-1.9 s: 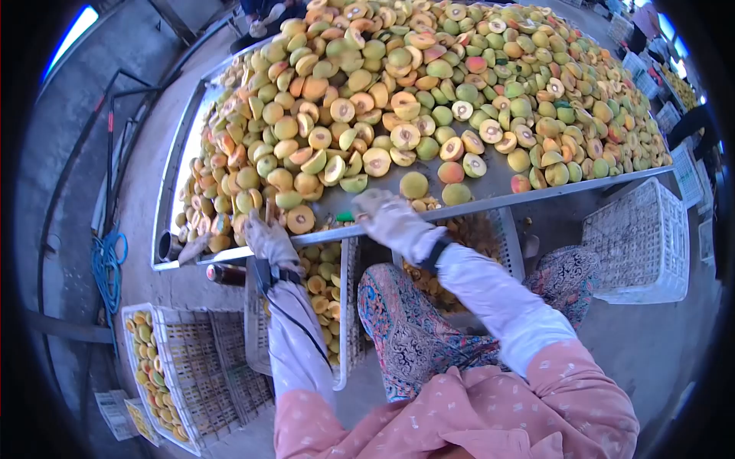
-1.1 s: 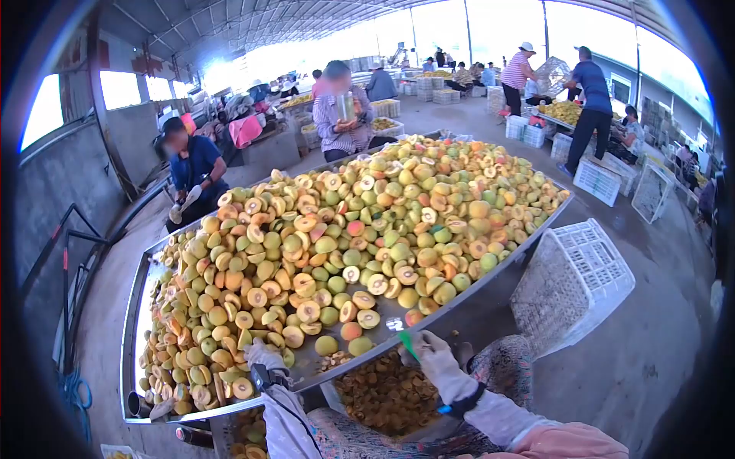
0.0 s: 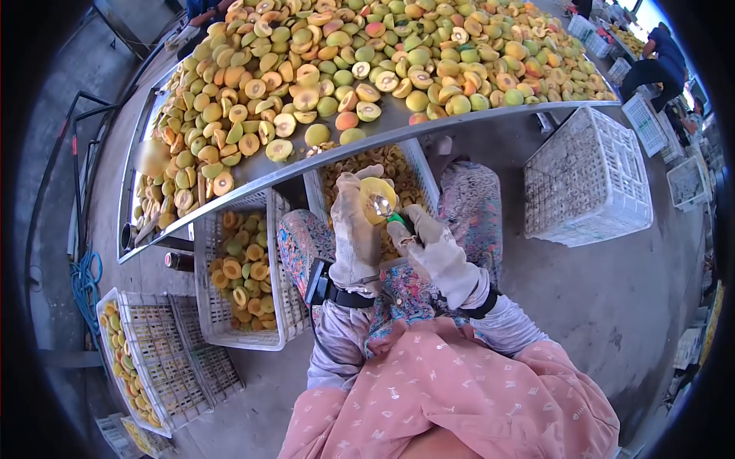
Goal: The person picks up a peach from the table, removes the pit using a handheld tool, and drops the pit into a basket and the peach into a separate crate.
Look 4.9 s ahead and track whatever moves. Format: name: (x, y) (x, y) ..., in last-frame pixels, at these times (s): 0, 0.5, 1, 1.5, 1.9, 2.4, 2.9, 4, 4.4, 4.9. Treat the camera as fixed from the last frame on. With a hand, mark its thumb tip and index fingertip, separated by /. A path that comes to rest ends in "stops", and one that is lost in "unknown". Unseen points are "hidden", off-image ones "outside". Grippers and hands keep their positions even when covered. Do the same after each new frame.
green-handled pitting tool: (392, 216) (392, 216) (385, 229) (386, 222) (385, 201) (397, 206) (359, 202) (358, 205) (353, 210) (356, 203)
yellow peach half: (378, 200) (382, 198) (379, 208) (380, 199) (351, 177) (351, 177) hidden hidden hidden hidden
yellow-green peach half: (279, 149) (279, 149) (279, 149) (279, 149) (279, 149) (289, 151) (351, 189) (350, 196) (349, 194) (346, 187)
left hand: (340, 178)/(379, 174) (359, 182)/(376, 178) (367, 187)/(385, 192) (361, 178)/(386, 185) (307, 157)/(296, 149) (292, 145)/(279, 142) (322, 169)/(341, 162) (313, 169)/(352, 167) (317, 166)/(343, 167) (313, 155)/(345, 163)
right hand: (395, 230)/(400, 221) (390, 234)/(396, 219) (382, 250)/(380, 234) (387, 209)/(391, 240) (385, 198)/(386, 222) (398, 204)/(391, 217) (358, 209)/(363, 212) (358, 206)/(365, 210) (350, 210)/(349, 222) (342, 207)/(334, 232)

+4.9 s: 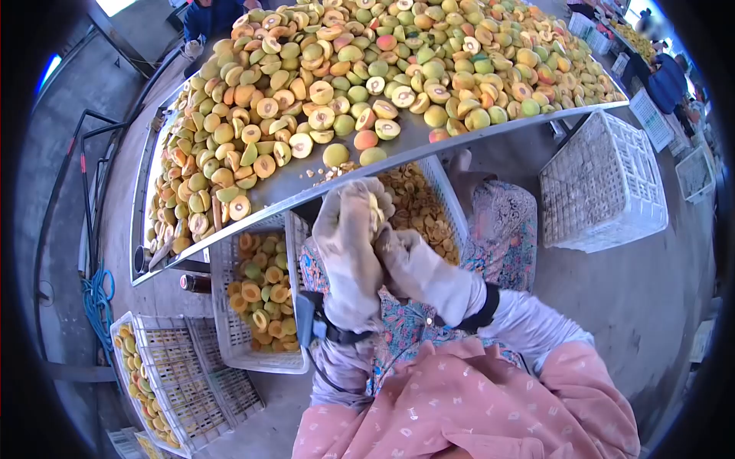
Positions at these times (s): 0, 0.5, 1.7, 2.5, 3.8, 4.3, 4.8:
green-handled pitting tool: (386, 231) (386, 224) (405, 218) hidden (407, 228) (506, 190) (504, 185)
yellow-green peach half: (373, 213) (372, 220) (393, 208) (392, 211) hidden hidden hidden
left hand: (345, 186)/(377, 193) (336, 189)/(367, 184) (370, 187)/(387, 182) (398, 193)/(401, 189) (247, 240)/(243, 243) (400, 211)/(399, 212) (400, 213)/(397, 206)
right hand: (374, 237)/(364, 262) (379, 237)/(385, 233) (404, 220)/(397, 229) (398, 234)/(394, 249) (413, 213)/(413, 254) (517, 181)/(509, 207) (514, 175)/(506, 199)

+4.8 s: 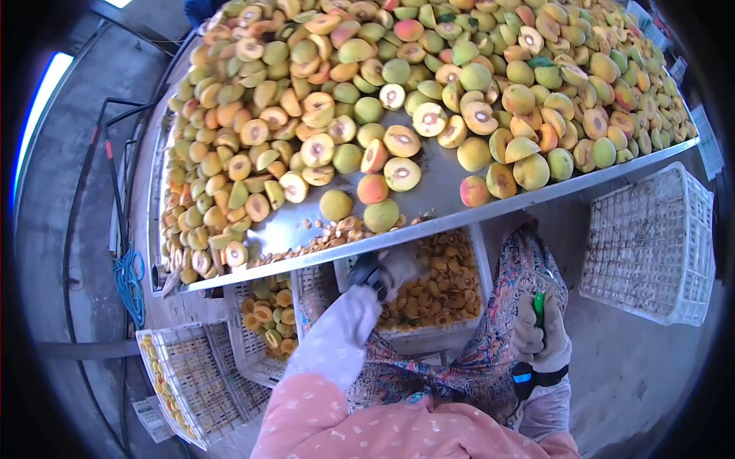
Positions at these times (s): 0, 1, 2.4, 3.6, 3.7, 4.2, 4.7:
green-handled pitting tool: (540, 301) (459, 308) (368, 433) (403, 296) (415, 304) (389, 311) (345, 367)
pale yellow peach half: (294, 186) (314, 230) (367, 396) hidden hidden hidden hidden
golden peach half: (317, 174) (317, 174) (317, 174) (317, 174) (317, 174) (299, 240) (315, 381)
left hand: (418, 260)/(417, 245) (318, 221)/(310, 212) (340, 366)/(384, 362) (250, 255)/(237, 248) (270, 206)/(259, 207) (299, 236)/(301, 221) (279, 362)/(315, 342)
right hand: (557, 289)/(535, 321) (454, 323)/(448, 312) (375, 432)/(378, 439) (404, 306)/(405, 305) (419, 311)/(412, 312) (389, 322)/(382, 317) (341, 385)/(346, 372)

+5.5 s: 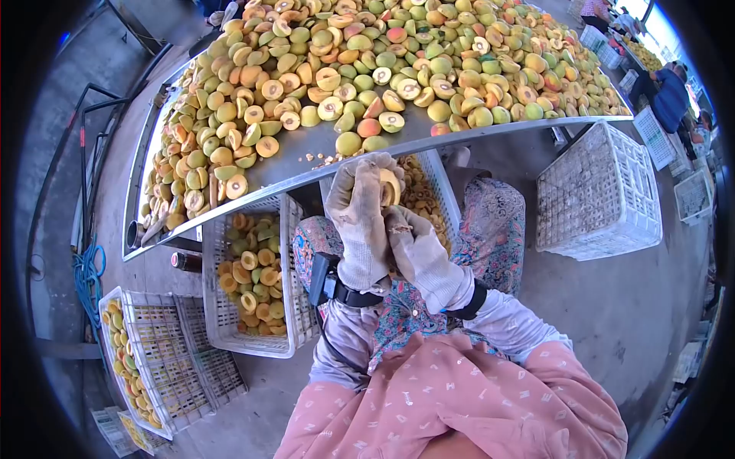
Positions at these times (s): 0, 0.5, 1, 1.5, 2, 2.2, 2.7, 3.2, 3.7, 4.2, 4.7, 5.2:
green-handled pitting tool: (388, 208) (392, 204) (395, 199) (399, 218) (396, 221) (374, 228) (404, 205) (396, 211) (362, 227) (370, 233) (377, 232) (385, 231)
golden peach half: (388, 188) (394, 190) (396, 172) (395, 187) (398, 191) (346, 200) hidden hidden hidden hidden hidden hidden
large yellow-orange peach half: (330, 108) (330, 108) (330, 108) (330, 108) (330, 108) (330, 108) (330, 108) (325, 115) (349, 209) (347, 220) (355, 205) (381, 202)
left hand: (362, 167)/(386, 164) (378, 163)/(393, 165) (369, 149)/(389, 147) (376, 147)/(407, 166) (384, 163)/(402, 174) (322, 186)/(342, 182) (316, 115)/(302, 107) (324, 118)/(308, 117) (321, 194)/(344, 185) (305, 214)/(341, 197) (340, 192)/(352, 178) (368, 179)/(388, 181)
right hand: (385, 216)/(372, 221) (386, 217)/(371, 224) (386, 204)/(373, 205) (404, 204)/(405, 251) (401, 200)/(407, 246) (390, 209)/(389, 257) (408, 195)/(405, 228) (397, 205)/(397, 229) (359, 238)/(362, 234) (361, 248)/(365, 236) (372, 221)/(376, 246) (389, 208)/(391, 251)

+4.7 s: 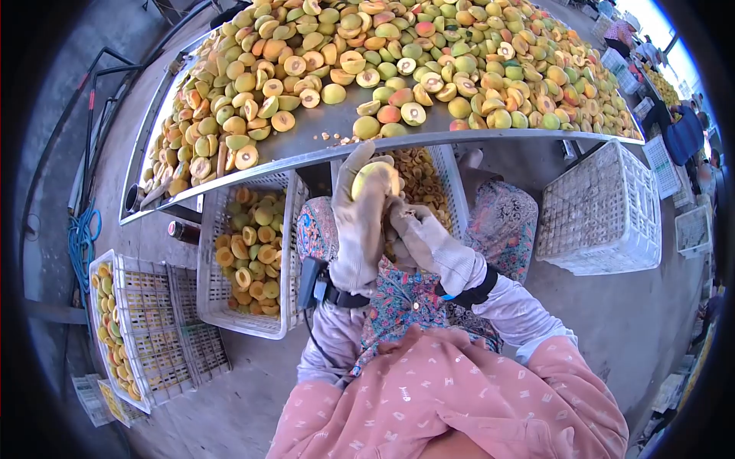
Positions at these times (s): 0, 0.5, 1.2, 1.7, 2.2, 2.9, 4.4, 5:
green-handled pitting tool: (394, 214) (403, 214) (391, 207) (404, 174) (419, 170) (420, 199) (443, 205) (408, 221)
large yellow-orange peach half: (377, 182) (401, 184) (389, 175) hidden hidden hidden hidden hidden
greenish-yellow peach half: (369, 108) (369, 108) (369, 108) (369, 108) (371, 106) (412, 181) (419, 187) (404, 200)
left hand: (364, 167)/(375, 156) (391, 159)/(409, 165) (366, 151)/(402, 159) (312, 141)/(300, 132) (378, 105)/(359, 101) (406, 163)/(418, 167) (397, 172)/(426, 178) (380, 180)/(409, 181)
right hand: (390, 203)/(391, 229) (410, 191)/(406, 234) (391, 191)/(387, 227) (400, 177)/(412, 185) (415, 174)/(423, 179) (421, 203)/(415, 210) (439, 214)/(430, 216) (406, 226)/(401, 229)

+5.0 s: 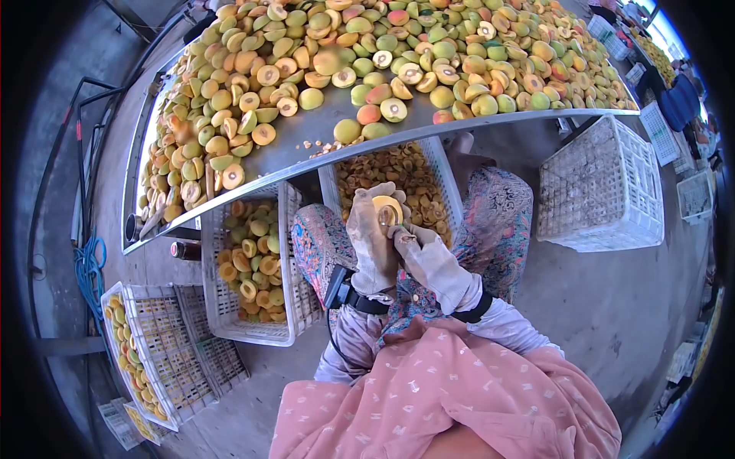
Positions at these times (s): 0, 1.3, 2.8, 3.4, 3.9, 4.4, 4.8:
green-handled pitting tool: (395, 228) (385, 271) (391, 165) (394, 178) (380, 213) (382, 204) (379, 209)
greenish-yellow peach half: (386, 212) (385, 242) hidden hidden hidden hidden hidden
round yellow peach half: (347, 131) (347, 131) (355, 117) (379, 172) (377, 184) (376, 186) (367, 193)
left hand: (358, 196)/(391, 190) (363, 208)/(401, 217) (333, 103)/(360, 107) (376, 165)/(387, 147) (355, 168)/(372, 154) (354, 156)/(384, 153) (360, 160)/(388, 171)
right hand: (393, 234)/(389, 236) (394, 250)/(395, 294) (398, 171)/(386, 173) (402, 185)/(389, 202) (381, 220)/(373, 224) (380, 214)/(375, 212) (371, 214)/(372, 228)

